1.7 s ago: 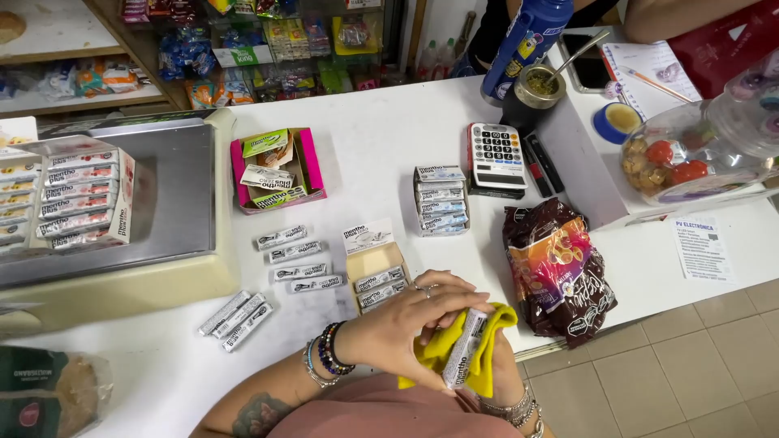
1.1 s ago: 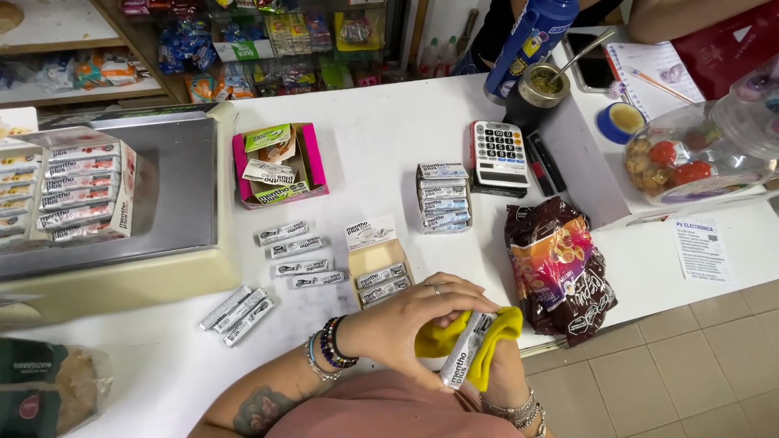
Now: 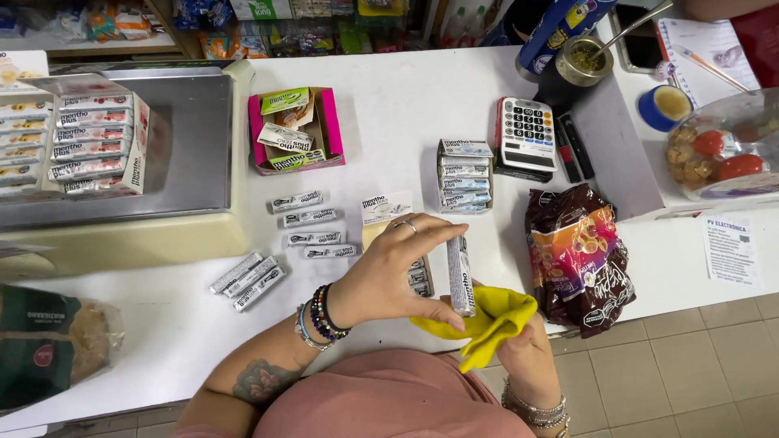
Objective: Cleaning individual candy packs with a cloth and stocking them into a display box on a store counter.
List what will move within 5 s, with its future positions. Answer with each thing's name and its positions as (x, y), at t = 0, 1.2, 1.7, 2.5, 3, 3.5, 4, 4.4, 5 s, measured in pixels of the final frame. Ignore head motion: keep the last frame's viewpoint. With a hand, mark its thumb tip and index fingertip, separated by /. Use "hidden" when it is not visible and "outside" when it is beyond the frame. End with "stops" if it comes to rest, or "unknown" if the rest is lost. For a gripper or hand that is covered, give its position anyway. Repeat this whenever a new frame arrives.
yellow cloth: (489, 319) (487, 308) (487, 308) (489, 307) (524, 294) (417, 335) (406, 378) (433, 381) (435, 412)
white Mentho Plus candy pack: (460, 276) (398, 238) (398, 228) (388, 226) stops
white Mentho Plus candy pack: (258, 288) (258, 288) (258, 288) (258, 288) (260, 284) (356, 304) (409, 343) (413, 379) outside
left hand: (457, 330)/(465, 229) (375, 243)/(395, 231) (374, 243)/(388, 231) (375, 240)/(358, 237) (258, 307)/(247, 291) (357, 323)/(343, 309) (395, 384)/(414, 325) (446, 412)/(433, 367) outside/(408, 372)
right hand: (527, 333)/(472, 288) (496, 303)/(479, 309) (494, 302)/(478, 309) (498, 301)/(483, 303) (552, 278)/(508, 261) (449, 342)/(420, 294) (396, 369)/(401, 383) (420, 387)/(419, 378) outside/(417, 429)

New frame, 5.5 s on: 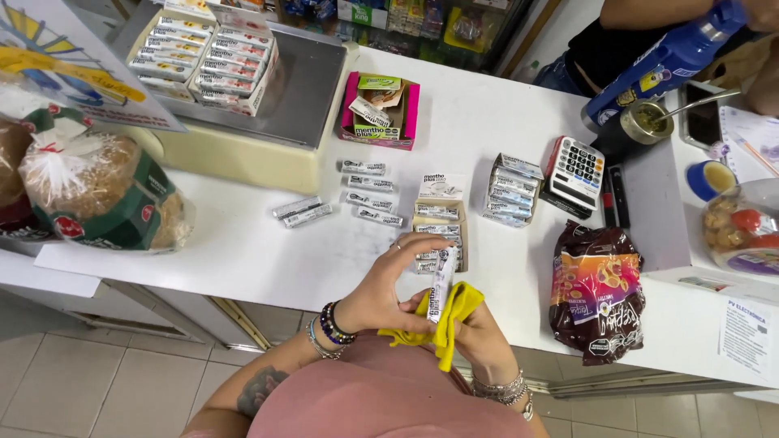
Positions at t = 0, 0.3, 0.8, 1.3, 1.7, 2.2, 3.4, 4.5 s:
yellow cloth: (453, 319) (510, 278) (518, 314) (508, 310) (506, 307) (503, 305) (516, 257) (495, 261)
white Mentho Plus candy pack: (441, 285) (425, 224) (452, 195) (446, 208) (446, 206) (447, 209) hidden hidden
left hand: (438, 326)/(448, 245) (418, 260)/(440, 194) (450, 202)/(457, 207) (445, 203)/(454, 207) (430, 217)/(438, 220) (413, 221)/(447, 216) (445, 216)/(448, 217) (314, 212)/(312, 207)
right hand: (449, 326)/(416, 303) (509, 271)/(502, 262) (522, 311)/(526, 308) (510, 309)/(517, 303) (506, 305)/(513, 299) (504, 305)/(511, 296) (439, 259)/(453, 233) (482, 287)/(501, 248)

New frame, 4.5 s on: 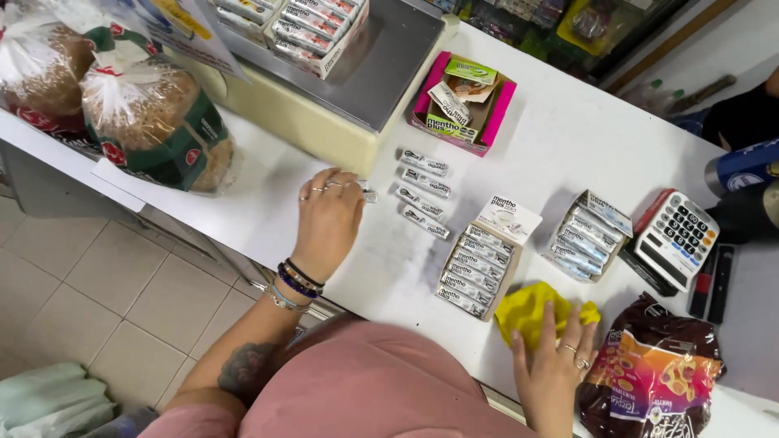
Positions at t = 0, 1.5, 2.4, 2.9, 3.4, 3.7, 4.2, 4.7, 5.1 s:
yellow cloth: (538, 313) (483, 296) (462, 325) (473, 325) (487, 361) (541, 344) (514, 371) (516, 369) (554, 359)
white Mentho Plus candy pack: (363, 196) (463, 286) (484, 306) (475, 303) (484, 344) (466, 256) (501, 252) (504, 244) (496, 236)
left hand: (358, 200)/(358, 194) (450, 324)/(495, 245) (467, 337)/(497, 303) (462, 354)/(504, 284) (470, 397)/(516, 316) (468, 290)/(493, 225) (481, 245)/(504, 248) (479, 237)/(502, 236) (437, 214)/(431, 214)
right hand: (513, 337)/(551, 302) (481, 295)/(480, 274) (469, 315)/(466, 307) (480, 326)/(460, 288) (488, 376)/(460, 318) (548, 336)/(548, 317) (521, 362)/(520, 344) (523, 361)/(521, 343) (593, 374)/(556, 333)

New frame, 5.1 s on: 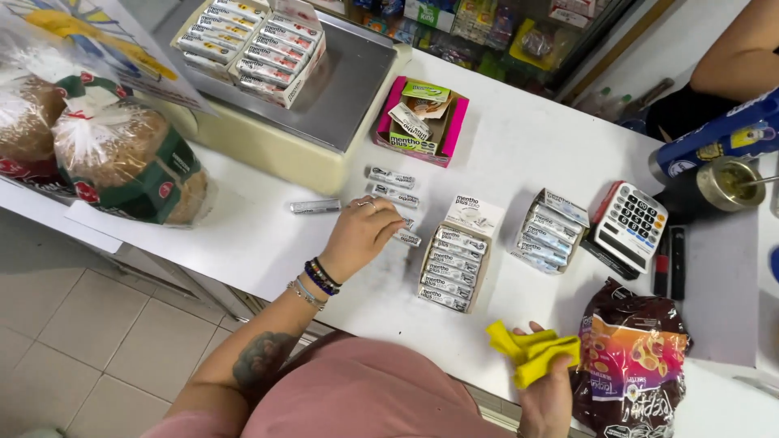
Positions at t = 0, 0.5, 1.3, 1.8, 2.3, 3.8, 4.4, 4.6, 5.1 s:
yellow cloth: (533, 352) (527, 356) (447, 310) (447, 304) (489, 342) (520, 351) (510, 336) (491, 315) (436, 298)
white Mentho Plus candy pack: (314, 206) (314, 206) (314, 206) (314, 206) (314, 206) (314, 206) (323, 207) (344, 218) (375, 247)
white Mentho Plus candy pack: (405, 236) (399, 238) (427, 279) (418, 300) (448, 302) (466, 248) stops
left hand: (403, 222)/(398, 223) (390, 243)/(394, 232) (434, 304)/(434, 251) (426, 328)/(447, 268) (451, 342)/(451, 265) (451, 248)/(454, 241) (308, 218)/(312, 201) (335, 233)/(336, 218) (399, 318)/(423, 259)
right hand: (569, 360)/(532, 327) (540, 379)/(534, 329) (434, 320)/(432, 314) (449, 290)/(444, 300) (477, 335)/(474, 318) (522, 343)/(532, 337) (540, 352)/(513, 311) (509, 348)/(497, 287) (420, 291)/(428, 277)

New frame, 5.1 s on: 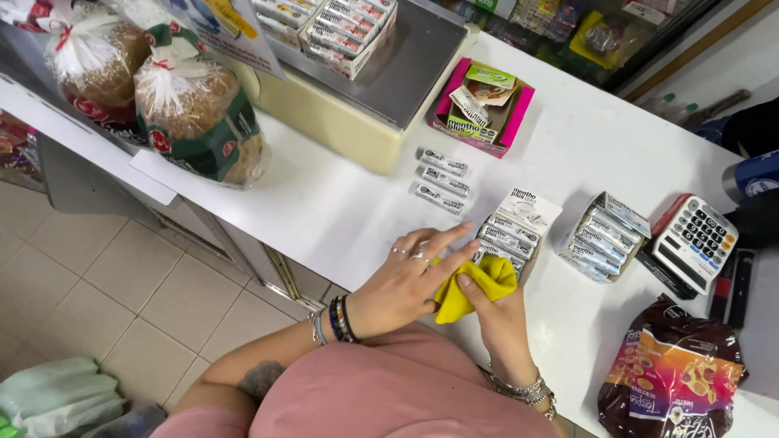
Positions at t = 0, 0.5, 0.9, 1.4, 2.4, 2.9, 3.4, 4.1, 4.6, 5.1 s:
yellow cloth: (477, 286) (468, 304) (476, 303) (578, 355) (568, 371) (521, 321) (445, 350) (435, 334) (491, 357) (574, 365)
white Mentho Plus candy pack: (422, 227) (466, 273) (462, 303) (487, 253) (504, 248) stops
white Mentho Plus candy pack: (439, 198) (439, 198) (439, 198) (439, 198) (435, 198) (471, 285) (417, 331) (417, 293) (457, 358) (484, 280)
left hand: (438, 300)/(475, 245) (460, 309)/(477, 240) (458, 353)/(475, 239) (496, 264)/(506, 240) (419, 205)/(424, 191) (457, 269)/(473, 259) (400, 321)/(423, 311) (409, 322)/(434, 266) (453, 393)/(519, 334) (458, 302)/(507, 277)
right hand: (462, 277)/(471, 264) (440, 299)/(459, 289) (491, 277)/(450, 268) (575, 343)/(587, 338) (580, 382)/(560, 324) (525, 325)/(503, 277) (422, 359)/(428, 316) (417, 322)/(443, 299) (488, 333)/(499, 319) (583, 354)/(590, 345)

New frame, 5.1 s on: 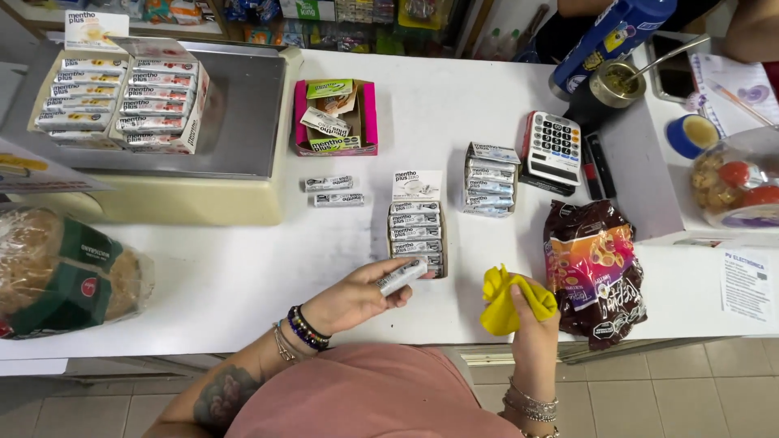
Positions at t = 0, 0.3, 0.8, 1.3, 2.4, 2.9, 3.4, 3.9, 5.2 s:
yellow cloth: (514, 299) (506, 297) (509, 301) (503, 309) (449, 309) (479, 284) (473, 322) (512, 305) (516, 306)
white Mentho Plus candy pack: (402, 276) (417, 253) (424, 245) (417, 246) stops
white Mentho Plus candy pack: (337, 198) (337, 198) (337, 198) (343, 199) (449, 284) (452, 312) (461, 305) (430, 259) (418, 261)
white Mentho Plus candy pack: (327, 184) (327, 184) (327, 184) (327, 184) (327, 184) (327, 184) (327, 184) (327, 184) (346, 182)
left hand: (388, 308)/(420, 262) (417, 264)/(428, 243) (426, 260)/(428, 238) (334, 210)/(340, 194) (434, 317)/(467, 275) (446, 340)/(483, 266) (449, 338)/(484, 265) (398, 272)/(442, 269) (340, 193)/(344, 175)
right hand: (515, 287)/(518, 276) (507, 287)/(511, 277) (513, 292)/(516, 281) (519, 303)/(507, 283) (423, 303)/(423, 282) (472, 279)/(452, 250) (456, 334)/(445, 314) (501, 297)/(507, 277) (555, 308)/(511, 294)

